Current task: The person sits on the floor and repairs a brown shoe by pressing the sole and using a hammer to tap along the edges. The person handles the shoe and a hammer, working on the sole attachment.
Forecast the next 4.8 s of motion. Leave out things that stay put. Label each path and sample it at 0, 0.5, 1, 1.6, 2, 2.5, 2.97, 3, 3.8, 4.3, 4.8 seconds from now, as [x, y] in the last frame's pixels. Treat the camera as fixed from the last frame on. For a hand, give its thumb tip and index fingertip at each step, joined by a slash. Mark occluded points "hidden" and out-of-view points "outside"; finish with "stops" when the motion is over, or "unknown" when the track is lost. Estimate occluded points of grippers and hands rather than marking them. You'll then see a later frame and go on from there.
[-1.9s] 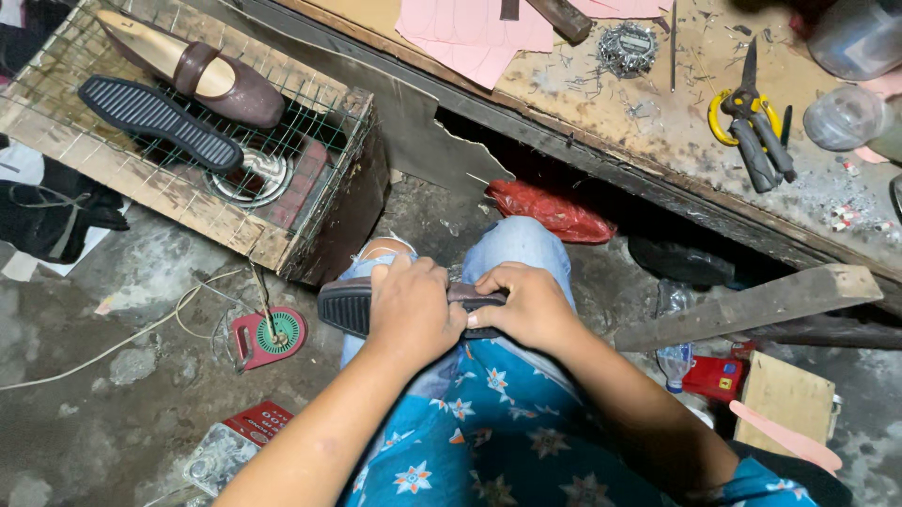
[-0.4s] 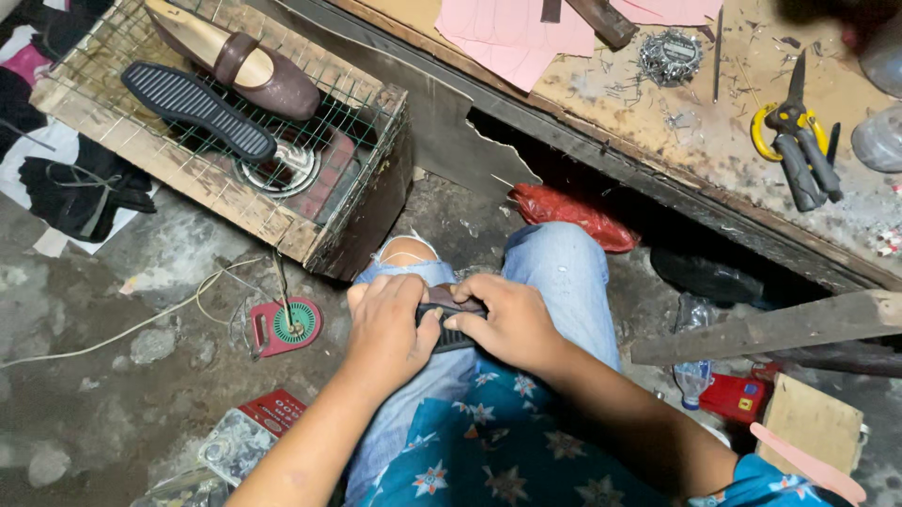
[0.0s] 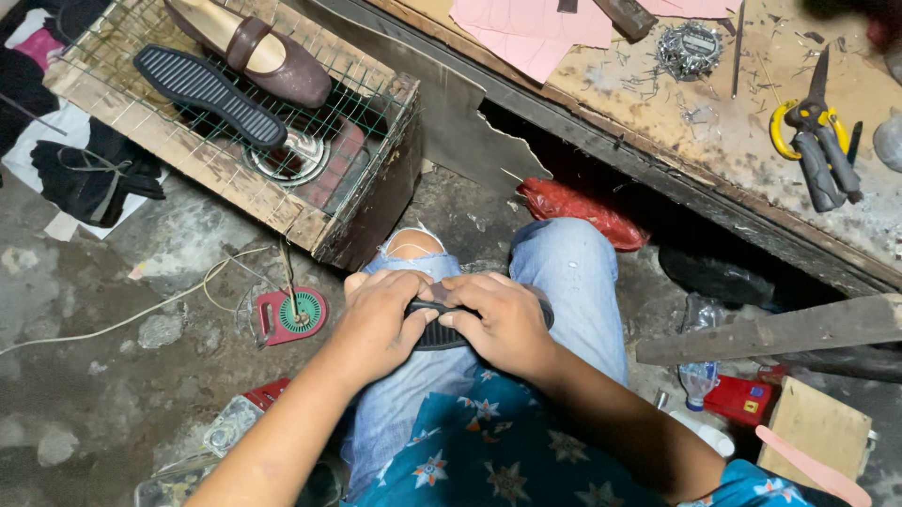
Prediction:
brown strap shoe with black sole attached: [448, 315] [448, 319] [455, 315] [460, 315] [501, 308] [542, 305] [514, 325] [511, 325] [490, 324] stops
left hand: [433, 315]/[427, 292] [438, 316]/[426, 287] [419, 327]/[416, 292] [420, 329]/[409, 289] [504, 339]/[495, 261] [541, 332]/[546, 258] [507, 351]/[507, 274] [504, 350]/[503, 273] [452, 344]/[452, 289] [456, 315]/[456, 301] [456, 326]/[451, 305]
right hand: [445, 320]/[449, 305] [447, 323]/[441, 290] [445, 333]/[442, 293] [441, 323]/[447, 305] [513, 325]/[506, 270] [544, 315]/[561, 292] [512, 339]/[522, 308] [508, 338]/[517, 309] [471, 336]/[469, 301] [469, 323]/[472, 308] [465, 332]/[474, 318]

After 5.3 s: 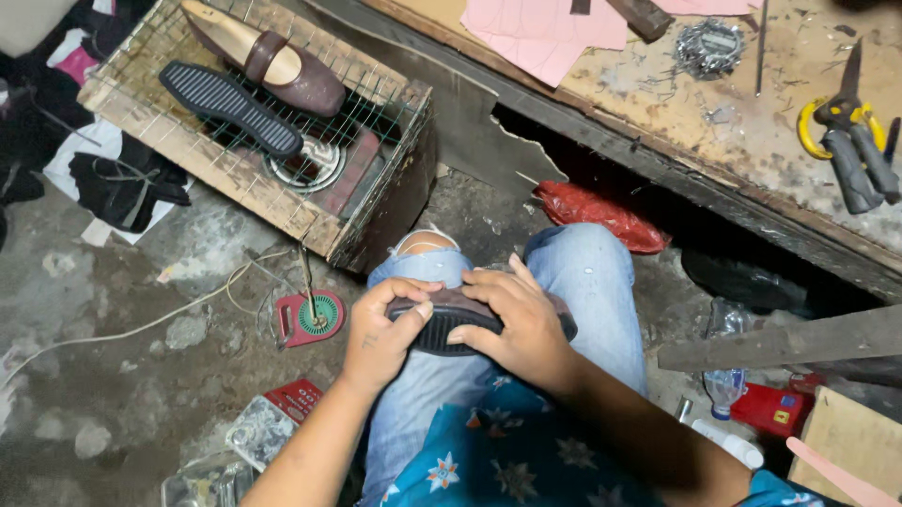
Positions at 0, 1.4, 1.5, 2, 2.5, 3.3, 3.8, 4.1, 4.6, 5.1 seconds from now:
brown strap shoe with black sole attached: [476, 320] [474, 327] [465, 348] [420, 267] [418, 225] [407, 227] [411, 230] [405, 229] [422, 241] [392, 274]
hammer with wooden handle: [636, 11] [636, 11] [636, 11] [636, 11] outside [457, 328] [452, 333] [449, 351] [453, 320] [458, 355]
left hand: [427, 310]/[428, 302] [426, 328]/[428, 305] [419, 326]/[433, 303] [401, 276]/[420, 245] [401, 215]/[413, 198] [384, 196]/[407, 187] [390, 211]/[396, 203] [388, 225]/[390, 213] [406, 243]/[398, 222] [317, 226]/[340, 219]
right hand: [454, 337]/[465, 297] [529, 349]/[515, 285] [536, 349]/[514, 290] [575, 131]/[588, 68] outside [470, 311]/[487, 311] [460, 329]/[480, 331] [449, 337]/[470, 337] [458, 320]/[464, 316] [458, 351]/[480, 350]

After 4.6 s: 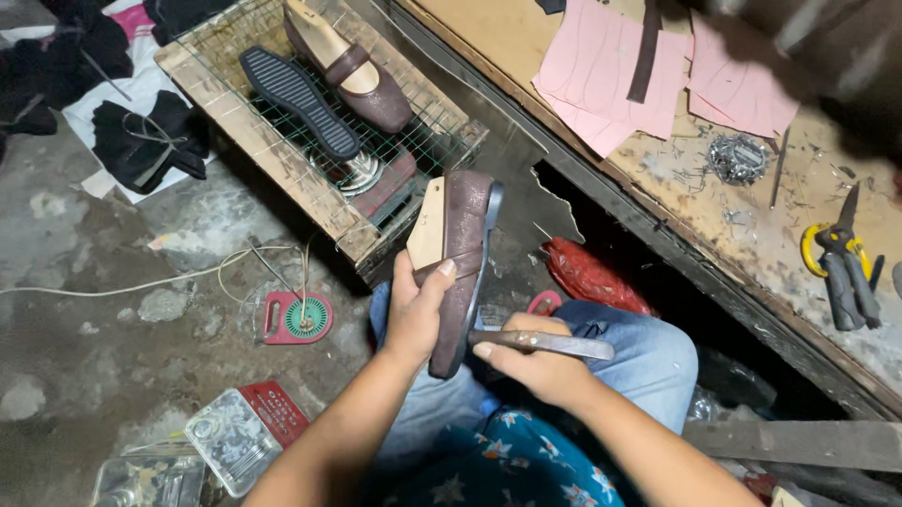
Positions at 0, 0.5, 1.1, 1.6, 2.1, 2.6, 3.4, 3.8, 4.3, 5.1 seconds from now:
brown strap shoe with black sole attached: [459, 268] [432, 293] [448, 313] [453, 314] [453, 321] [451, 345] [453, 343] [449, 347] [464, 360] [470, 362]
hammer with wooden handle: [530, 349] [520, 383] [507, 340] [523, 348] [534, 397] [527, 425] [519, 376] [511, 387] [533, 368] [562, 369]
left hand: [446, 266]/[438, 244] [375, 232]/[394, 229] [418, 216]/[438, 239] [418, 217]/[438, 244] [414, 217]/[437, 230] [398, 241]/[440, 256] [426, 240]/[444, 257] [414, 246]/[434, 260] [449, 253]/[448, 281] [485, 262]/[468, 289]
right hand: [480, 350]/[485, 348] [473, 381]/[493, 385] [474, 341]/[488, 345] [472, 347]/[484, 350] [473, 385]/[492, 385] [473, 412]/[494, 412] [482, 368]/[491, 364] [474, 379]/[494, 379] [499, 366]/[513, 371] [524, 357]/[530, 364]

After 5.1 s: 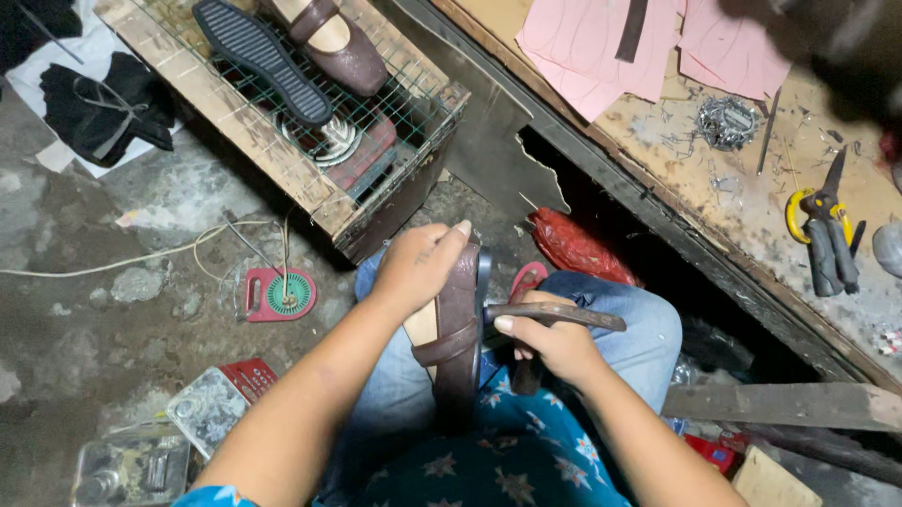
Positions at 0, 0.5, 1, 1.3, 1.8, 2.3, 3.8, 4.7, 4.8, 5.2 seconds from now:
brown strap shoe with black sole attached: [452, 328] [450, 320] [455, 324] [459, 329] [451, 326] [443, 329] [425, 285] [416, 264] [417, 270] [423, 257]
hammer with wooden handle: [541, 330] [532, 270] [537, 256] [556, 291] [537, 332] [527, 333] [522, 359] [511, 315] [505, 317] [504, 295]
left hand: [466, 226]/[450, 255] [454, 224]/[445, 254] [458, 226]/[444, 254] [474, 263]/[466, 281] [466, 265]/[453, 279] [452, 275]/[455, 263] [423, 294]/[397, 254] [421, 286]/[380, 247] [423, 292]/[383, 252] [434, 300]/[366, 245]
right hand: [507, 322]/[513, 329] [493, 288]/[517, 295] [495, 265]/[514, 274] [517, 294]/[524, 299] [484, 319]/[506, 318] [478, 332]/[496, 341] [481, 371]/[494, 371] [470, 324]/[485, 331] [471, 314]/[482, 323] [457, 308]/[473, 313]

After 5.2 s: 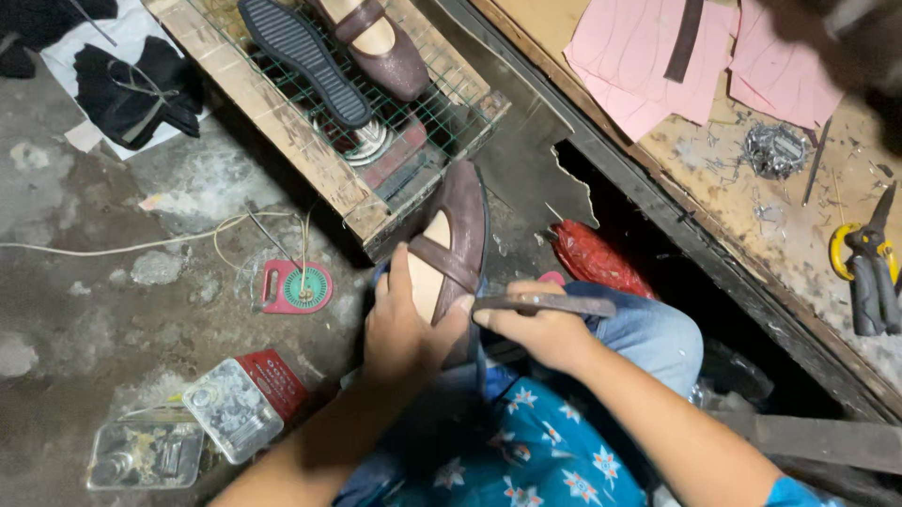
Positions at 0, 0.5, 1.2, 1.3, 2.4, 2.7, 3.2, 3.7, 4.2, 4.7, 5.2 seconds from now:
brown strap shoe with black sole attached: [454, 265] [457, 273] [461, 258] [461, 260] [462, 256] [458, 268] [448, 274] [475, 364] [474, 366] [476, 361] [478, 370]
hammer with wooden handle: [533, 308] [543, 343] [525, 334] [532, 330] [531, 382] [536, 388] [530, 345] [571, 408] [570, 384] [578, 375] [560, 362]
left hand: [463, 309]/[396, 248] [465, 302]/[410, 249] [464, 297]/[411, 234] [470, 295]/[415, 232] [469, 291]/[415, 241] [471, 290]/[420, 245] [454, 298]/[422, 264] [447, 243]/[466, 261] [443, 250]/[462, 261] [456, 247]/[464, 253] [439, 253]/[465, 268]
right hand: [484, 318]/[499, 324] [496, 346]/[511, 354] [480, 344]/[493, 341] [485, 338]/[507, 336] [475, 367]/[493, 359] [483, 373]/[504, 371] [483, 355]/[510, 323] [541, 417]/[541, 403] [527, 375]/[532, 380] [521, 379]/[534, 376] [526, 346]/[531, 364]

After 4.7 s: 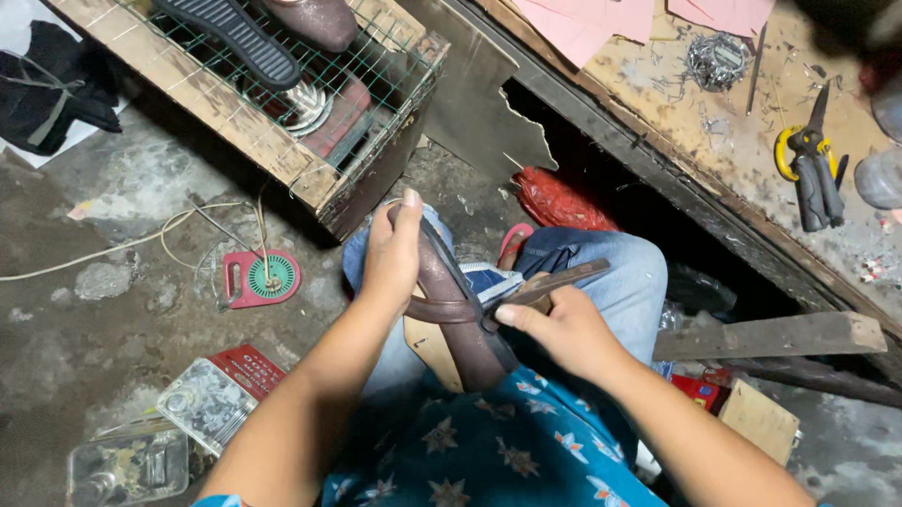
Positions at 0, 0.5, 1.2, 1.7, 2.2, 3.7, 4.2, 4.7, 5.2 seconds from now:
brown strap shoe with black sole attached: [450, 307] [452, 314] [453, 314] [457, 317] [464, 321] [463, 319] [470, 293] [465, 264] [469, 209]
hammer with wooden handle: [550, 301] [531, 293] [538, 292] [539, 268] [528, 246] [500, 188] [558, 262] [576, 274] [570, 226]
left hand: [411, 194]/[422, 201] [394, 202]/[424, 215] [405, 204]/[431, 211] [415, 204]/[427, 213] [430, 206]/[438, 222] [410, 201]/[433, 209] [506, 368]/[469, 225] [486, 297]/[454, 211] [493, 259]/[461, 163]
right hand: [494, 314]/[508, 311] [495, 283]/[504, 300] [494, 299]/[505, 299] [489, 294]/[504, 292] [483, 253]/[499, 255] [451, 205]/[463, 209] [547, 253]/[542, 258] [529, 279]/[538, 275] [528, 228]/[540, 221]

